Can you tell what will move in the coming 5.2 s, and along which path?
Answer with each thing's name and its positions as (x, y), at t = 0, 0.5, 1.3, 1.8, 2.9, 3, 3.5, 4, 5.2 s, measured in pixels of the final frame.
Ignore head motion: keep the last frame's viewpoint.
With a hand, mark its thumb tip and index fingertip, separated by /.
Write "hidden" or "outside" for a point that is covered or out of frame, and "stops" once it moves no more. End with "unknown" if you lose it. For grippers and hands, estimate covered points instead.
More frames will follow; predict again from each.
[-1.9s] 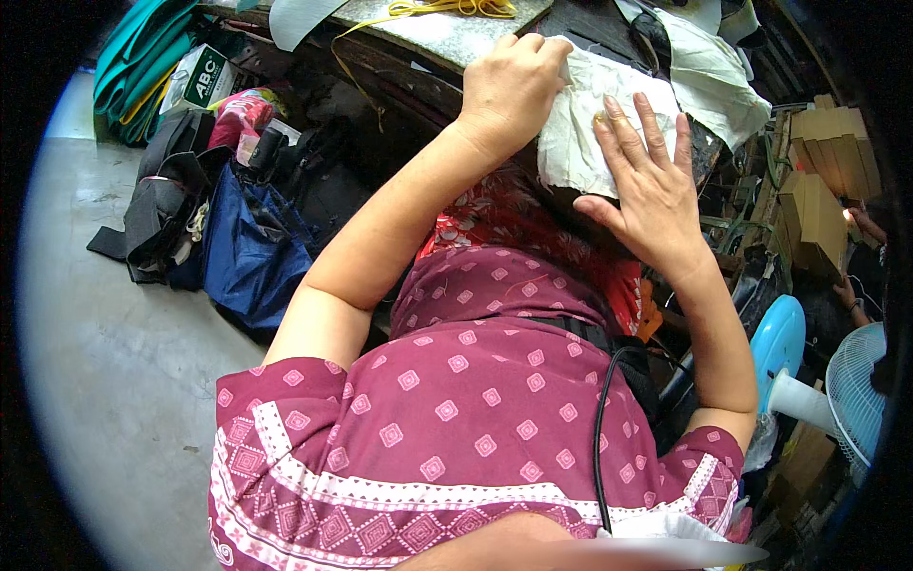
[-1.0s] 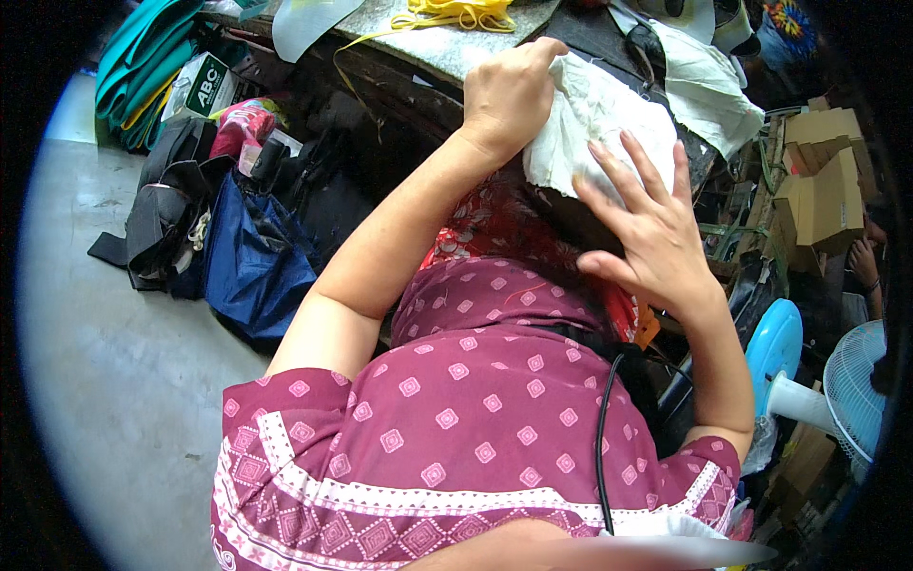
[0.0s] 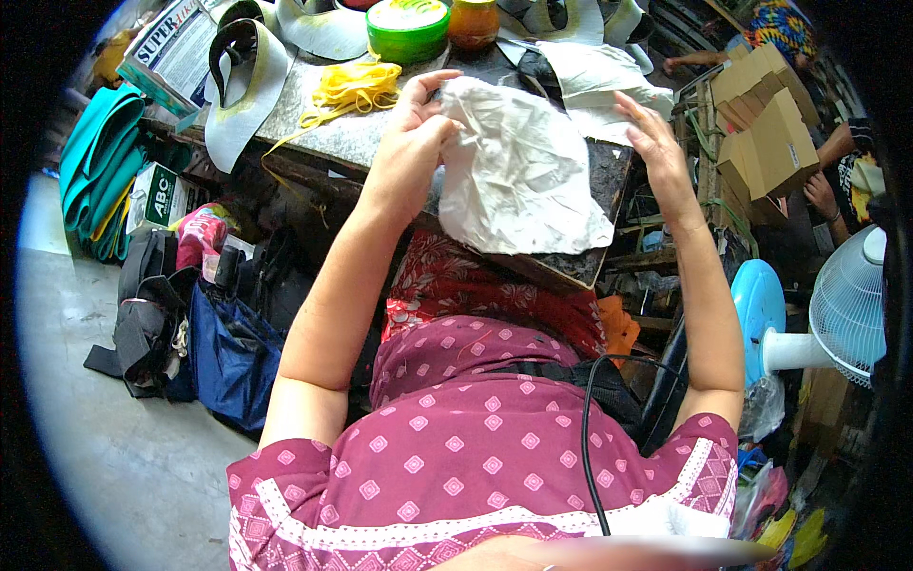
creased white cloth: (606, 89) (606, 89) (606, 89) (610, 98) (565, 96) (564, 90) (557, 100) (557, 85) (557, 80)
left hand: (460, 128)/(461, 77) (451, 132)/(438, 85) (538, 121)/(536, 77) (569, 88)/(548, 51) (491, 62)/(492, 40) (489, 65)/(490, 43) (482, 64)/(483, 37) (590, 175)/(609, 154) (601, 164)/(613, 131)
right hand: (631, 130)/(616, 96) (581, 163)/(595, 130) (691, 141)/(695, 128) (688, 135)/(667, 133) (633, 158)/(644, 114) (647, 148)/(655, 115) (618, 148)/(628, 105) (638, 130)/(663, 106) (627, 131)/(638, 89)

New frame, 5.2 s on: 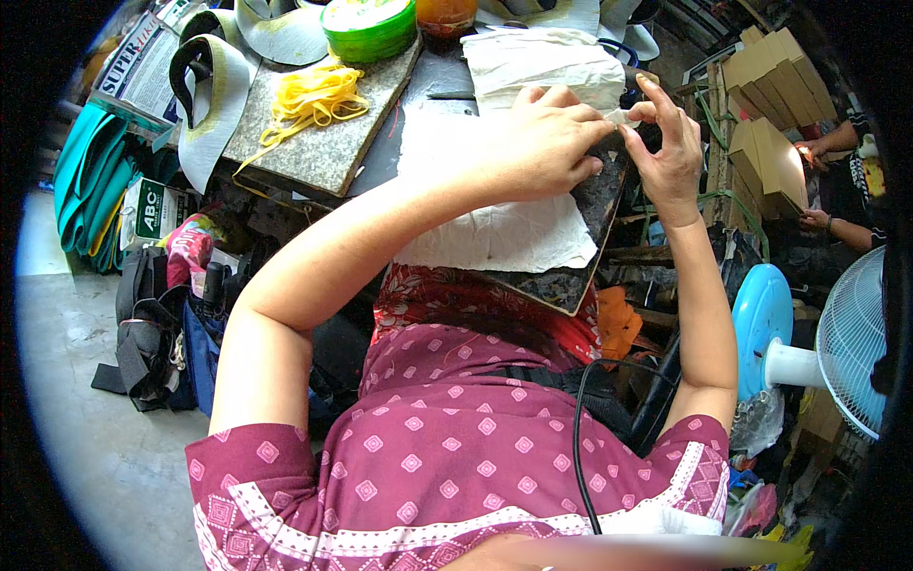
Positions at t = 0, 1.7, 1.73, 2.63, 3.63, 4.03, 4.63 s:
crumpled white cloth: (492, 226) (492, 226) (492, 226) (492, 226) (492, 226) (492, 226) (525, 224)
creased white cloth: (545, 69) (562, 110) (561, 105) (555, 110) (562, 118) (549, 108) (548, 103)
left hand: (596, 166)/(610, 127) (583, 265)/(618, 220) (581, 266)/(617, 222) (486, 139)/(483, 139) (481, 142)/(488, 141) (478, 134)/(479, 128) (477, 101)/(474, 91)
right hand: (627, 126)/(639, 79) (667, 158)/(679, 138) (672, 154)/(686, 131) (614, 202)/(604, 156) (638, 192)/(647, 150) (677, 178)/(661, 146) (631, 256)/(627, 193)

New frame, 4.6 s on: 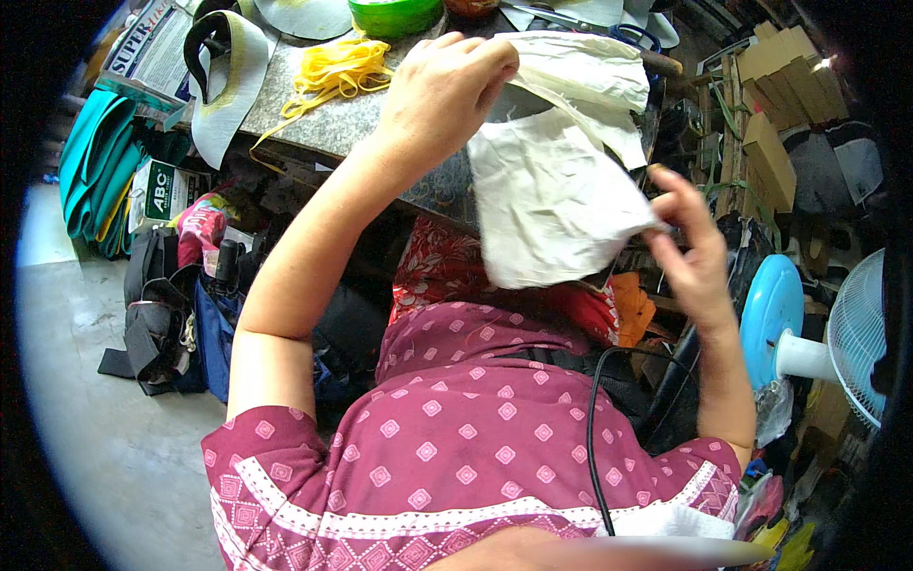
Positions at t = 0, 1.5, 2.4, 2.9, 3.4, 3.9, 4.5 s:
crumpled white cloth: (553, 200) (738, 341) (720, 344) stops
creased white cloth: (582, 80) (566, 95) (565, 98) (559, 101) (528, 126) (546, 105) (578, 135)
left hand: (508, 76)/(506, 67) (481, 114)/(480, 104) (487, 123)/(488, 111) (508, 141)/(504, 129) (439, 118)/(449, 132) (462, 112)/(438, 100) (456, 40)/(504, 53)
right hand: (656, 236)/(654, 172) (759, 382)/(775, 348) (776, 372)/(803, 345) (802, 349)/(812, 330) (694, 143)/(689, 108) (619, 86)/(617, 58) (678, 149)/(675, 123)

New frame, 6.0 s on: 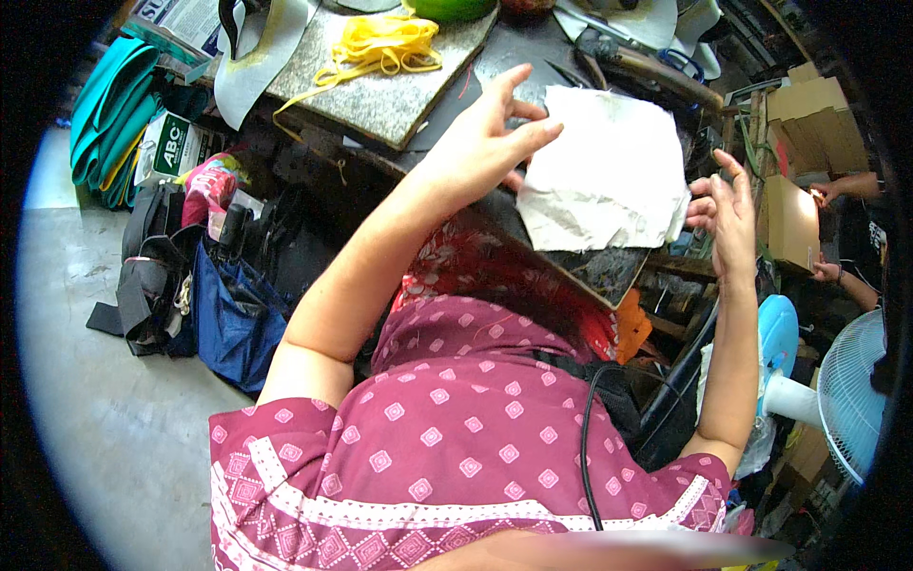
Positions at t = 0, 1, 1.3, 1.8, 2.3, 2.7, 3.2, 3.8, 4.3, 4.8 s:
creased white cloth: (605, 168) (642, 143) (671, 64) (659, 70) (647, 58) stops
left hand: (556, 124)/(524, 70) (513, 84)/(527, 95) (519, 86)/(529, 95) (540, 94)/(538, 97) (570, 121)/(526, 128) (469, 187)/(428, 178) (291, 114)/(281, 103) (303, 112)/(288, 71) (309, 100)/(294, 82) (310, 94)/(305, 75)
right hand: (710, 175)/(712, 151) (726, 124)/(722, 45) (723, 22)/outside (698, 31)/outside (660, 27)/outside (598, 165)/(592, 106) (596, 160)/(594, 102) (569, 133)/(572, 55) (344, 61)/outside (411, 28)/outside

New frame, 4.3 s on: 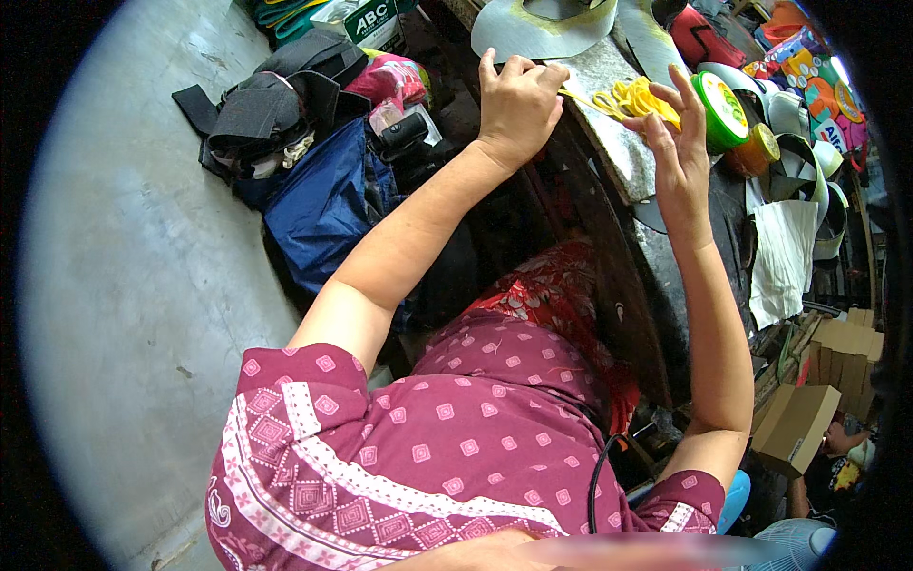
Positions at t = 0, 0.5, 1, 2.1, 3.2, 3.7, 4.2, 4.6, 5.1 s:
bundle of yellow lace: (638, 100) (648, 113) stops
left hand: (558, 97)/(565, 75) (564, 94)/(579, 79) (528, 135)/(544, 113) (495, 162)/(492, 136) (495, 181)/(499, 159) (690, 231)/(687, 220) (700, 250)/(705, 234) stops
right hand: (648, 115)/(673, 68) (691, 133)/(726, 93) (731, 148)/(763, 116) (712, 191)/(746, 155) (712, 110)/(672, 68) (690, 357)/(686, 363) (638, 467)/(677, 483) (638, 564)/(695, 477) (625, 495)/(673, 499)

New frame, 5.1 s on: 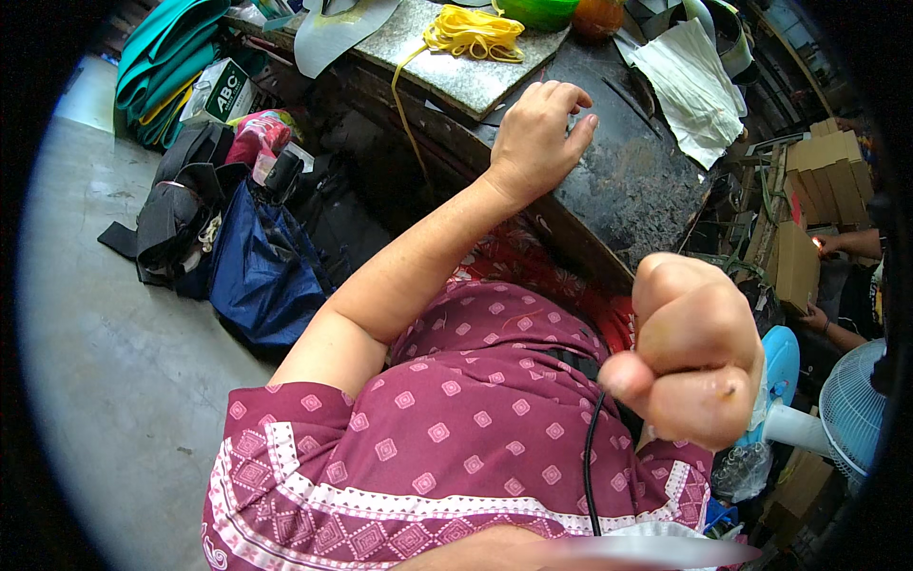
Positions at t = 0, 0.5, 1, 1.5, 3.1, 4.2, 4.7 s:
left hand: (592, 118)/(583, 102) (627, 121)/(614, 76) (648, 93)/(640, 120) (637, 92)/(630, 126) (612, 122)/(602, 94) (581, 144)/(568, 138) (577, 151)/(569, 163)
right hand: (570, 411)/(635, 394) (699, 125)/(621, 74) (702, 137)/(621, 82) (678, 141)/(618, 82) (690, 200)/(593, 133) (581, 254)/(580, 166) (572, 251)/(578, 167)

